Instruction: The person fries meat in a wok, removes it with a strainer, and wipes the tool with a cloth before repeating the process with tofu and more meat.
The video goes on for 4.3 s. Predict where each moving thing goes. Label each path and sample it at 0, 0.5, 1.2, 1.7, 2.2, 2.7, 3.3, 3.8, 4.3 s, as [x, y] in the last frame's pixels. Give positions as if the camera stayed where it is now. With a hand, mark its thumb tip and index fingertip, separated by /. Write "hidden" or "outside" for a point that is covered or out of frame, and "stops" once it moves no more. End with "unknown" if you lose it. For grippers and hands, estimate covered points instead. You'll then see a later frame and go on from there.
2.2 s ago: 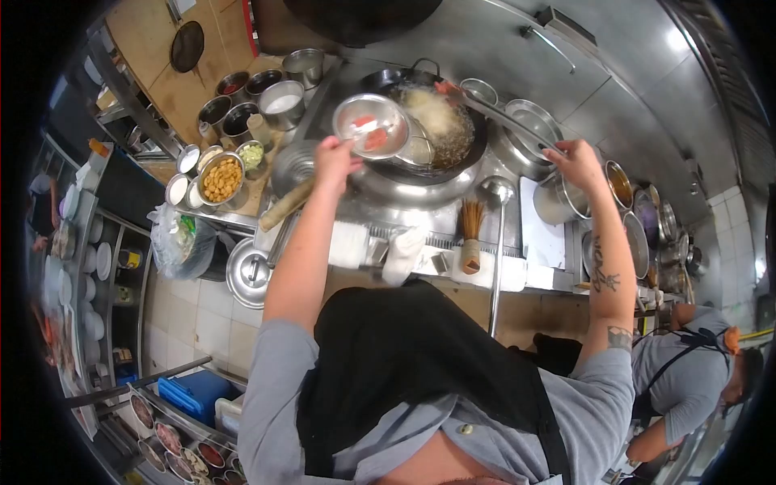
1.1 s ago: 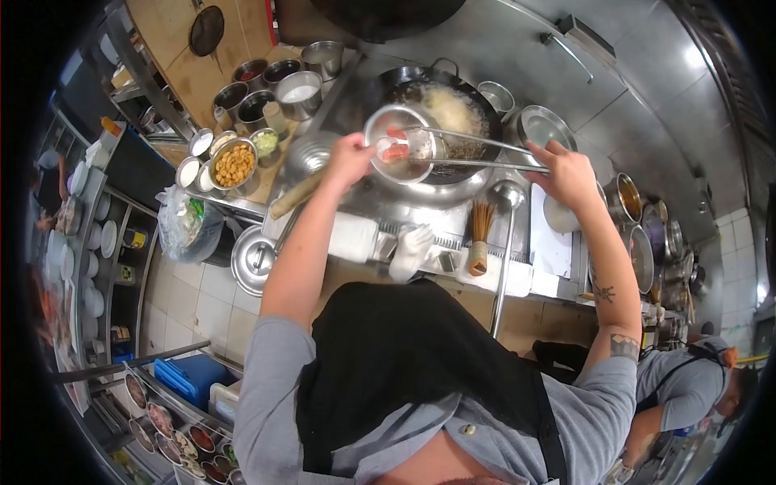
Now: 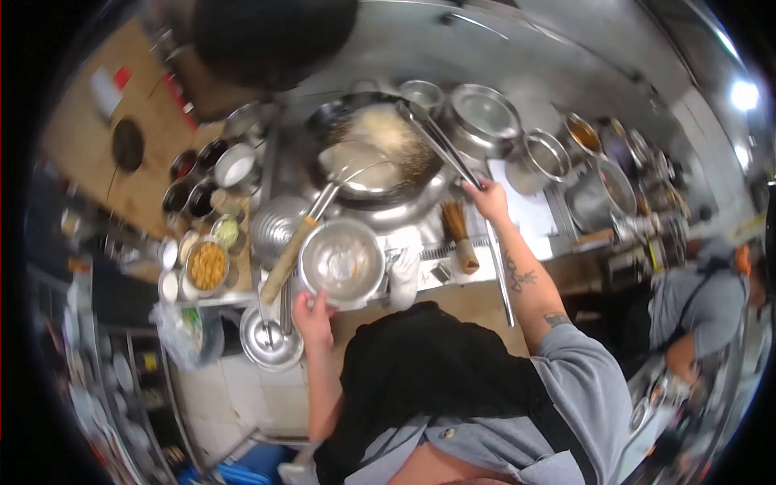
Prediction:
small steel bowl: [341, 261] [383, 275] [545, 355] [601, 420] [619, 431] stops
metal tongs: [444, 148] [502, 237] stops
left hand: [321, 291]/[318, 299] [349, 291]/[343, 293] [533, 355]/[529, 356] [477, 340]/[472, 338] [474, 298]/[466, 295] [477, 298]/[470, 299] [473, 296]/[467, 296] [471, 295]/[468, 300] [460, 300]/[455, 299]
right hand: [466, 185]/[476, 185] [515, 267]/[530, 266] [548, 384]/[542, 385] [599, 428]/[596, 428] [465, 459]/[466, 458] [458, 464]/[455, 466] [461, 459]/[459, 462] [472, 456]/[470, 459] [474, 452]/[473, 454]

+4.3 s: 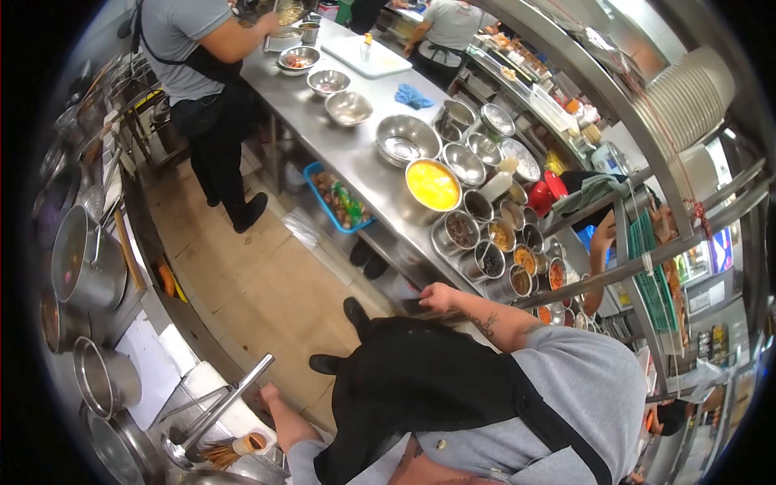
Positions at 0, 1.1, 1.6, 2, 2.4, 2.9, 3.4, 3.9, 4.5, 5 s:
white wiping cloth: hidden [345, 461] outside outside outside outside outside [326, 479] outside outside
left hand: [270, 382]/[271, 385] [365, 418]/[364, 418] [371, 440]/[363, 438] [383, 454]/[374, 453] [370, 449]/[371, 444] [352, 448]/[347, 437] [350, 436]/[350, 432] [338, 434]/[336, 436] [352, 448]/[350, 439] [350, 447]/[345, 437]
right hand: [421, 305]/[422, 298] [350, 350]/[357, 346] [358, 435]/[356, 429] [360, 443]/[362, 439] [345, 443]/[336, 439] [364, 447]/[359, 445] [306, 437]/[311, 433] [340, 433]/[333, 421] [335, 441]/[333, 430] [332, 438]/[333, 430]

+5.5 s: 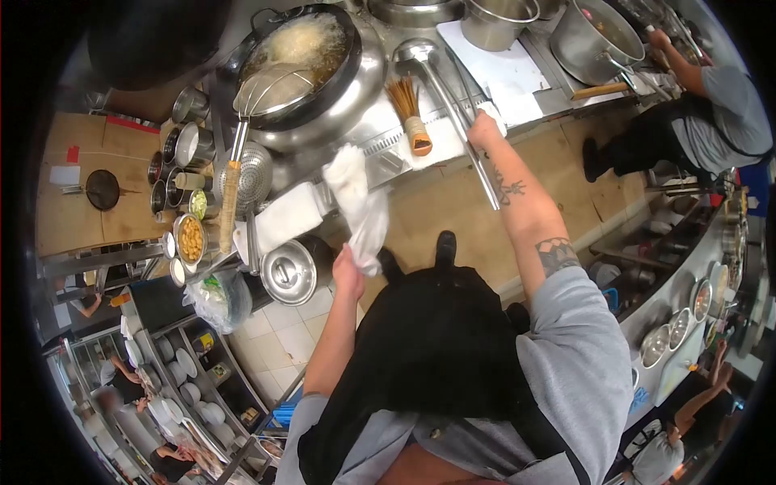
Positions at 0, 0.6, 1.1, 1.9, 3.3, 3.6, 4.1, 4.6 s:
metal tongs: [467, 91] [474, 104] [367, 198] [348, 223] [351, 202] [350, 175] [473, 85] [467, 91]
left hand: [346, 245]/[357, 240] [354, 252]/[362, 245] [385, 248]/[390, 233] [369, 224]/[372, 220] [375, 220]/[381, 215] [377, 222]/[381, 210] [362, 245]/[368, 238] [364, 250]/[371, 245]
right hand: [466, 129]/[478, 115] [494, 128]/[489, 148] [404, 240]/[410, 235] [411, 254]/[414, 249] [388, 223]/[386, 256] [392, 221]/[388, 240] [485, 145]/[489, 134] [489, 142]/[492, 125]

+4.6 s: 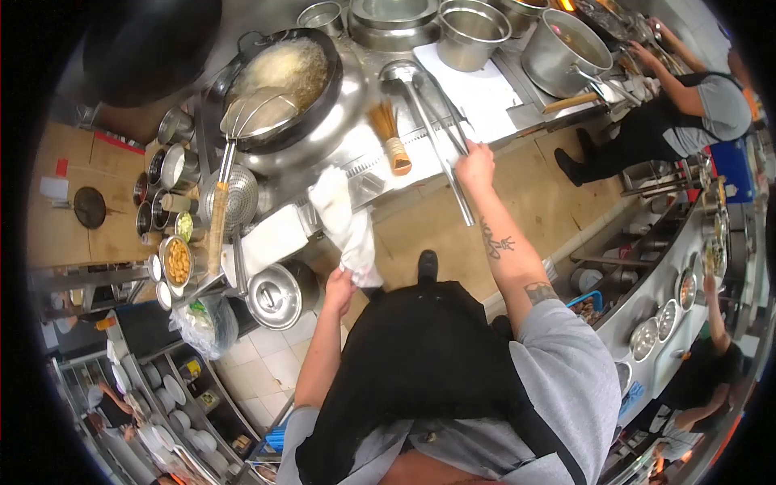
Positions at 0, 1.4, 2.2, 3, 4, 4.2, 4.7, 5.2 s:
white wiping cloth: [346, 226] [331, 201] stops
folded white towel: [453, 143] [453, 143] [509, 126] [485, 117] [483, 121] stops
left hand: [350, 268]/[356, 263] [345, 278]/[344, 274] [518, 111]/[509, 107] [485, 123]/[489, 117] [481, 137]/[479, 135] [494, 115]/[493, 105] [492, 152]/[489, 133] [494, 150]/[487, 125]
right hand: [466, 159]/[468, 142] [495, 116]/[489, 112] [524, 106]/[520, 104] [518, 121]/[512, 113] [500, 136]/[497, 130] [498, 121]/[498, 122] [500, 128]/[501, 133] [501, 138]/[494, 117]

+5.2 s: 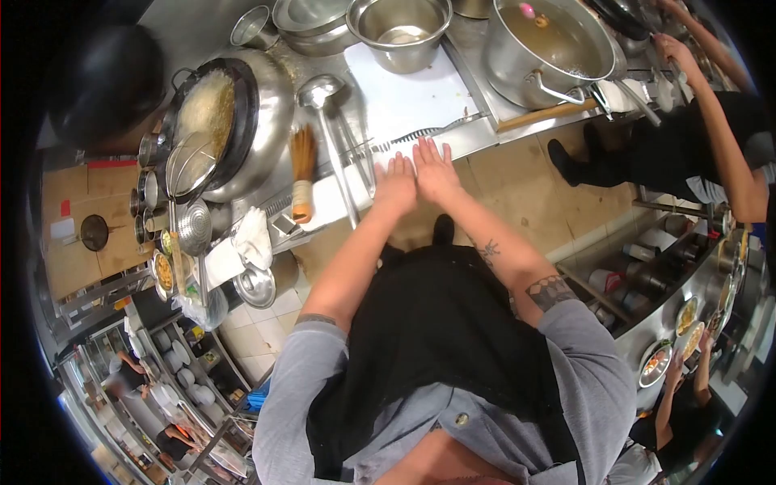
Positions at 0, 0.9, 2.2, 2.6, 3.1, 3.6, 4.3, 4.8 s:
folded white towel: [409, 155] [393, 170] stops
mesh strainer with wooden handle: [192, 164] [192, 164] [172, 182] [163, 192] [185, 150] [201, 112] [191, 134] [193, 143]
perforated steel skimmer: [194, 227] [194, 227] [194, 227] [194, 227] [194, 227] [194, 227] [176, 223] [170, 229]
fried tofu pieces: hidden hidden hidden [155, 219] [155, 219] [155, 219] [150, 221] [147, 235]
left hand: [408, 192]/[406, 157] [383, 221]/[380, 193] [148, 302]/[135, 284] [121, 306]/[111, 287] [203, 290]/[200, 275] [191, 302]/[192, 281] [197, 290]/[197, 290] [189, 292]/[190, 294]
right hand: [423, 174]/[417, 147] [421, 178]/[413, 143] [276, 307]/[267, 297] [267, 300]/[261, 288] [187, 284]/[193, 265] [202, 244]/[205, 223] [191, 238]/[195, 226] [176, 251]/[182, 243]

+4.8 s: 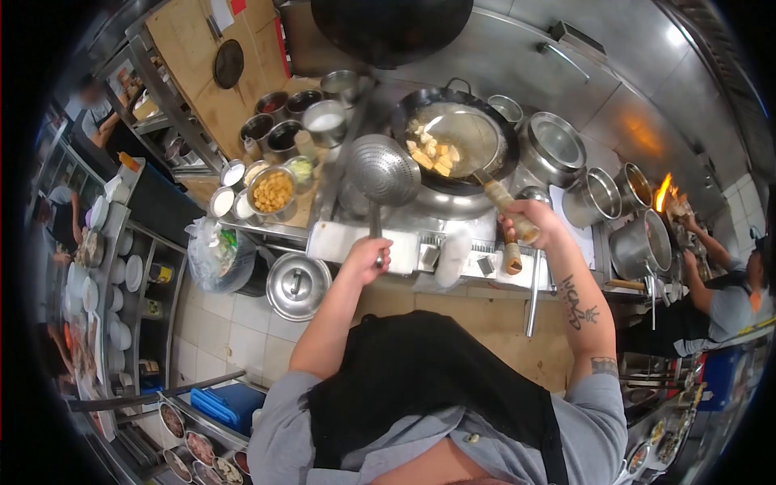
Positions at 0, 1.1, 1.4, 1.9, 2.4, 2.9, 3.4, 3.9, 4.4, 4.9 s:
mesh strainer with wooden handle: [455, 141] [451, 141] [462, 142] [421, 119] [405, 102] [513, 100] [476, 125] [481, 121] [477, 99] [466, 119]
perforated steel skimmer: [383, 170] [389, 181] [398, 190] [376, 173] [357, 186] [363, 193] stops
fried tofu pieces: [433, 153] [437, 152] [446, 155] [398, 142] [358, 184] [366, 191] stops
left hand: [389, 242]/[385, 245] [400, 250]/[397, 254] [407, 261]/[403, 266] [389, 240]/[385, 244] [362, 245]/[358, 249] [326, 271]/[342, 276] [318, 344]/[324, 350] [317, 333]/[320, 337] stops
right hand: [510, 208]/[505, 207] [525, 213]/[517, 205] [536, 225]/[528, 211] [504, 238]/[497, 216] [477, 241]/[483, 212] [532, 200]/[542, 182] [488, 192]/[486, 191] [494, 200]/[493, 192] [509, 202]/[517, 178] [499, 218]/[506, 197]

